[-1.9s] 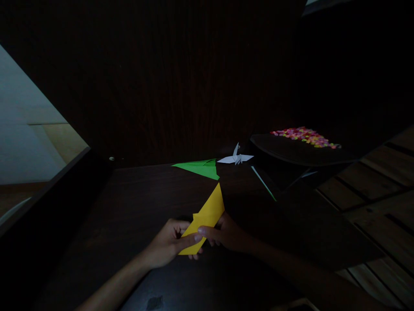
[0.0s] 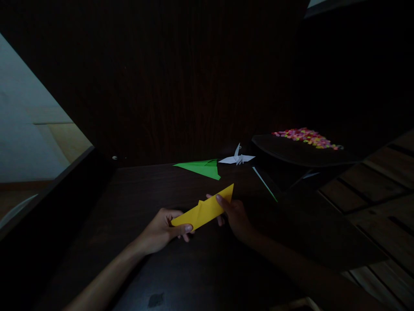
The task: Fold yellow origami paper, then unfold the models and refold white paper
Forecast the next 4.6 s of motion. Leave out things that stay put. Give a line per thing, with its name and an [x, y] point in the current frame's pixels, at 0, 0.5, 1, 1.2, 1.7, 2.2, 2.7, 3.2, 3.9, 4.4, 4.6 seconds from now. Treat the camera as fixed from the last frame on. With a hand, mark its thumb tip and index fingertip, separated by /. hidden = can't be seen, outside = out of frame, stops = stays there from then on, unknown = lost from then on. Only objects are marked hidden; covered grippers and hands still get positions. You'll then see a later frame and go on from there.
yellow origami paper boat: [203, 213] [203, 210] [202, 203] [200, 201] [198, 199] [198, 199] [198, 199] [197, 193] [197, 190] [196, 191] [194, 192]
left hand: [195, 228]/[192, 232] [193, 223]/[194, 231] [186, 215]/[184, 221] [181, 207]/[179, 213] [173, 198]/[175, 213] [168, 195]/[174, 211] [167, 194]/[171, 207] [170, 195]/[170, 192] [170, 195]/[168, 194] [169, 195]/[168, 194] [172, 198]/[165, 193]
right hand: [217, 194]/[205, 199] [223, 188]/[214, 188] [226, 185]/[217, 191] [225, 185]/[226, 203] [226, 184]/[227, 201] [228, 186]/[228, 191] [230, 186]/[229, 191] [228, 184]/[225, 185] [228, 183]/[226, 184] [226, 186]/[225, 187] [219, 191]/[222, 192]

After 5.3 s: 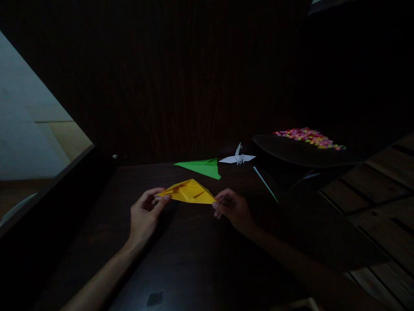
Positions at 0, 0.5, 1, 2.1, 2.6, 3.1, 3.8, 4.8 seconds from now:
yellow origami paper boat: [190, 193] [196, 213] [202, 234] [202, 225] [198, 223] [195, 229] [192, 232] [196, 230]
left hand: [171, 196]/[164, 191] [171, 199]/[168, 193] [182, 204]/[179, 196] [195, 222]/[196, 209] [193, 219]/[192, 204] [199, 229]/[199, 220] [200, 230]/[197, 221] [197, 220]/[198, 219]
right hand: [212, 203]/[217, 200] [209, 205]/[205, 203] [200, 223]/[200, 221] [205, 207]/[206, 216] [204, 209]/[206, 219] [200, 217]/[203, 225] [199, 221]/[201, 225] [206, 226]/[197, 217]

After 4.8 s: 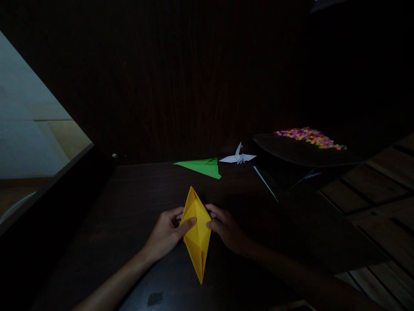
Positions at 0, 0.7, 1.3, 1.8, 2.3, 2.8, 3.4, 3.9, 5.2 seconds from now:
left hand: [198, 219]/[198, 219] [199, 221]/[201, 222] [195, 216]/[196, 232] [194, 215]/[192, 232] [199, 220]/[194, 235] [200, 222]/[193, 238] [201, 228]/[194, 241] [201, 231]/[193, 243] [202, 227]/[202, 222]

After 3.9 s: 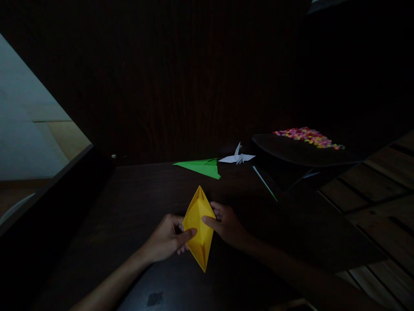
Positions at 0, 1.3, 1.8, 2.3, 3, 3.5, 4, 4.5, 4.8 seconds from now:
yellow origami paper boat: [199, 225] [198, 231] [197, 232] [196, 232] [194, 231] [190, 228] [190, 229] [189, 229] [192, 226]
left hand: [201, 231]/[193, 243] [201, 226]/[201, 222] [199, 224]/[201, 223] [199, 222]/[201, 222] [196, 223]/[199, 222] [196, 222]/[196, 222] [199, 227]/[200, 224] [199, 228]/[201, 225] [195, 225]/[200, 219]
right hand: [203, 219]/[203, 216] [201, 225]/[201, 221] [199, 226]/[199, 219] [201, 224]/[200, 215] [201, 220]/[200, 216] [201, 221]/[200, 215] [203, 221]/[199, 212] [203, 224]/[198, 210] [206, 219]/[199, 206]

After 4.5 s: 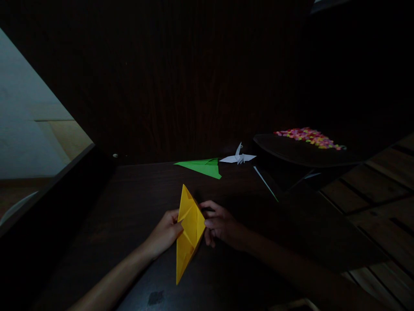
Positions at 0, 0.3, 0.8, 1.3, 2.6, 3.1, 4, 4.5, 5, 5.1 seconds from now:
yellow origami paper boat: [190, 228] [192, 225] [194, 221] [196, 223] [197, 223] [197, 222] [199, 221] stops
left hand: [199, 227]/[201, 224] [196, 225]/[200, 218] [185, 206]/[195, 208] [187, 209]/[195, 211] [190, 214]/[197, 211] [189, 214]/[198, 207] [192, 215]/[199, 211] [195, 213]/[199, 211] [194, 209]/[197, 208] [193, 208]/[196, 208]
right hand: [203, 223]/[199, 210] [207, 218]/[199, 206] [210, 215]/[201, 204] [210, 215]/[201, 206] [208, 216]/[202, 205] [207, 217]/[203, 205] [204, 214]/[208, 211] [202, 213]/[208, 210] [202, 210]/[210, 208] [203, 209]/[210, 207]

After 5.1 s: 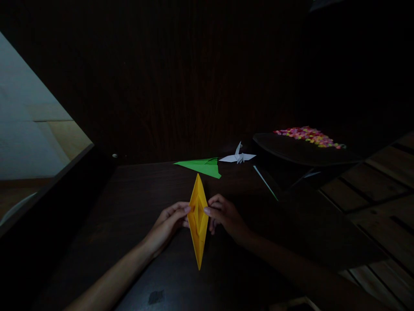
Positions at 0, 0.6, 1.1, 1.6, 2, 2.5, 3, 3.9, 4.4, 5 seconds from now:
yellow origami paper boat: [198, 218] [200, 220] [199, 221] [195, 213] [198, 215] [202, 219] [205, 221] [206, 218] [210, 216] [211, 221]
left hand: [193, 207]/[196, 207] [195, 211]/[198, 207] [195, 211]/[196, 207] [191, 206]/[192, 207] [193, 209]/[194, 208] [193, 210]/[193, 209] [190, 209]/[189, 208] [186, 200]/[187, 200] [186, 197]/[187, 197] [188, 201]/[186, 196]
right hand: [202, 209]/[210, 207] [202, 209]/[206, 208] [201, 210]/[208, 207] [205, 203]/[208, 208] [206, 208]/[211, 212] [210, 206]/[214, 210] [216, 197]/[219, 199] [229, 246]/[225, 249] [236, 237]/[229, 227] [242, 230]/[234, 218]

